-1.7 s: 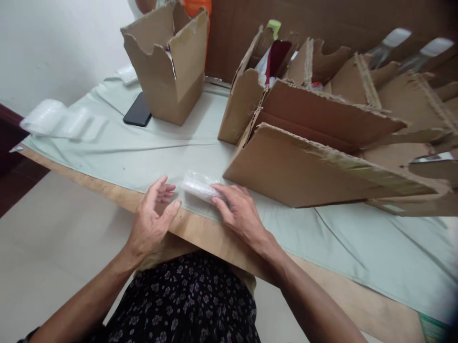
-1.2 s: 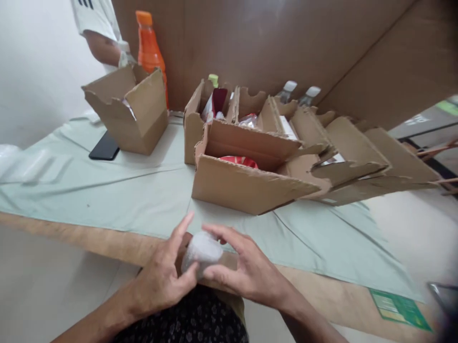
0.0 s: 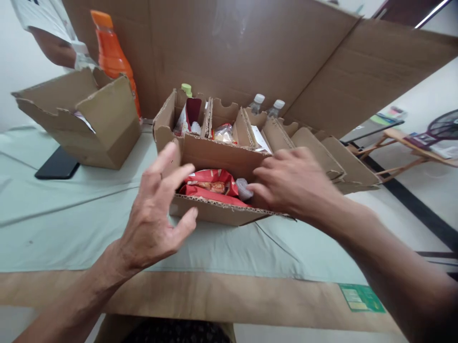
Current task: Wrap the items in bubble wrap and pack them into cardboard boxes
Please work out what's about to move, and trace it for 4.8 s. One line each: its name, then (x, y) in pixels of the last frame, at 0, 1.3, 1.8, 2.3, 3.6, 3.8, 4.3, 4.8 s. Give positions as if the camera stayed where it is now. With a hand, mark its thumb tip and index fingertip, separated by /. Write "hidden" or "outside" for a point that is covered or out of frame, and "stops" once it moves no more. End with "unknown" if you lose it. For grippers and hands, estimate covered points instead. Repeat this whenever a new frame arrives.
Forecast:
small bubble wrap roll: (244, 189) (231, 193) (134, 168) (113, 150) (142, 108) stops
cardboard box with red snack bag: (222, 191) (203, 223) (66, 220) (62, 183) (131, 128) stops
left hand: (188, 207)/(195, 176) (143, 296)/(115, 227) (79, 289)/(16, 254) (114, 270)/(53, 243) (139, 191)/(135, 160) (144, 189)/(140, 159) (97, 227)/(103, 211) (68, 221)/(65, 203)
right hand: (249, 185)/(264, 190) (240, 275)/(245, 237) (142, 206)/(151, 169) (132, 169)/(137, 145) (143, 192)/(139, 179) (143, 193)/(140, 176) (110, 169)/(103, 146) (65, 121)/(65, 123)

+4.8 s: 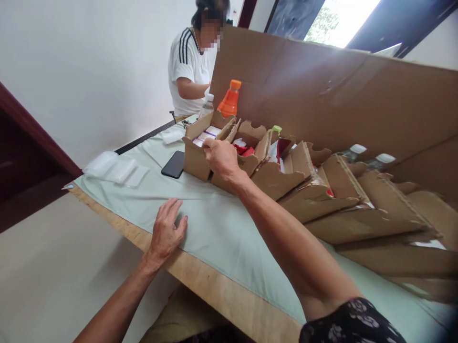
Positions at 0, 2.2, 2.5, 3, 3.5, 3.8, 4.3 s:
cardboard box with white and purple packs: (206, 145) (323, 255) stops
long bubble wrap strip: (104, 165) (115, 163) (130, 146) (226, 216) (275, 302) (278, 309) (287, 313)
left hand: (183, 215)/(183, 201) (111, 161)/(104, 153) (120, 142)/(116, 144) (216, 204)/(233, 201) (230, 253)/(226, 231) (236, 274)/(238, 243) (227, 259)/(223, 240)

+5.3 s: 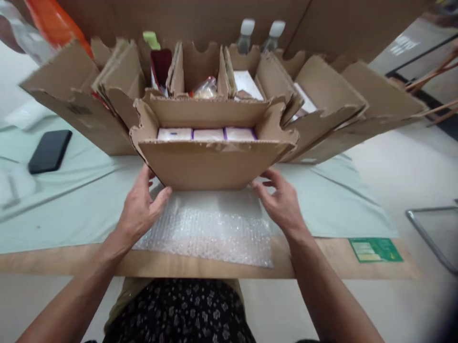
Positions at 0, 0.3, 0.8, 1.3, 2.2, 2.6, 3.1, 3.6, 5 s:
long bubble wrap strip: (204, 233) (197, 235) (204, 238) (196, 237) (232, 238) (193, 233) (189, 228) (197, 228) (191, 251)
left hand: (168, 190)/(160, 170) (178, 234)/(187, 214) (154, 243)/(163, 223) (134, 228)/(127, 220) (162, 239)/(171, 226) (179, 227)/(177, 204) (167, 222)/(168, 202) (180, 237)/(186, 230) (156, 256)/(167, 250)
right hand: (254, 185)/(256, 174) (217, 236)/(211, 220) (294, 264)/(289, 251) (270, 256)/(272, 245) (296, 245)/(308, 227) (187, 260)/(180, 242) (210, 235)/(204, 225) (214, 238)/(205, 226) (228, 259)/(237, 246)

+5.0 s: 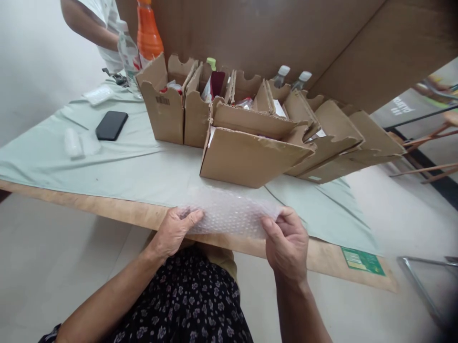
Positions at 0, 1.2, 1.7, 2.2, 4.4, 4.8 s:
cardboard box with white and purple packs: (252, 151) (252, 151) (252, 151) (252, 151) (49, 148) (89, 75)
long bubble wrap strip: (229, 213) (261, 130) (258, 133) (260, 131) hidden hidden
left hand: (205, 210)/(206, 213) (229, 129)/(230, 129) (235, 121)/(231, 120) (235, 110)/(232, 110) (69, 178)/outside (109, 105)/(31, 84)
right hand: (264, 215)/(267, 213) (284, 141)/(298, 140) (289, 134)/(297, 137) (322, 130)/(310, 134) (155, 154)/(156, 144) (159, 157)/(156, 153)

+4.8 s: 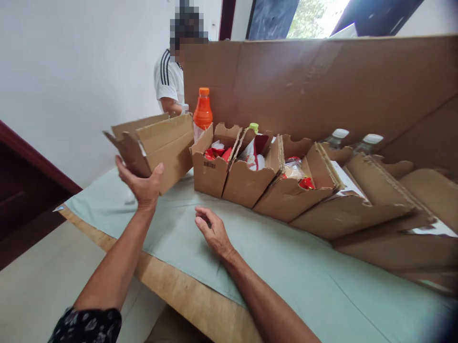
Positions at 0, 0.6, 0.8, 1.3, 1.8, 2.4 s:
cardboard box with white and purple packs: (156, 151) (182, 153) (181, 152) (175, 154) stops
left hand: (163, 168)/(118, 157) (189, 179)/(162, 161) (189, 187)/(172, 168) (194, 200)/(177, 178) (199, 251)/(199, 230) (199, 251)/(198, 228)
right hand: (195, 219)/(192, 211) (192, 223)/(189, 218) (192, 224)/(189, 218) (185, 234)/(184, 233) (324, 315)/(328, 291) (323, 324)/(325, 297)

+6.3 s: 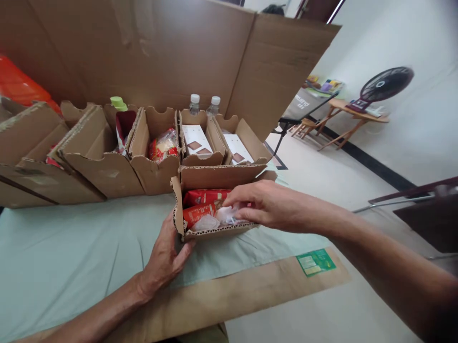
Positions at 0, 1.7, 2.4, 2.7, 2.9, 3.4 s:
cardboard box with two red snack packets: (222, 205) (314, 222) (288, 180) (276, 163) (279, 158) (279, 158)
folded bubble wrap piece: (217, 219) (325, 306) (265, 225) (230, 219) (168, 221) (164, 224)
left hand: (189, 238)/(185, 208) outside/(272, 271) (277, 238)/(269, 207) (239, 226)/(234, 226) (178, 220)/(172, 210) (166, 222)/(169, 218)
right hand: (235, 212)/(223, 215) (356, 321)/(314, 295) (284, 211)/(287, 199) (274, 189)/(274, 177) (315, 158)/(312, 151) (213, 132)/(217, 129)

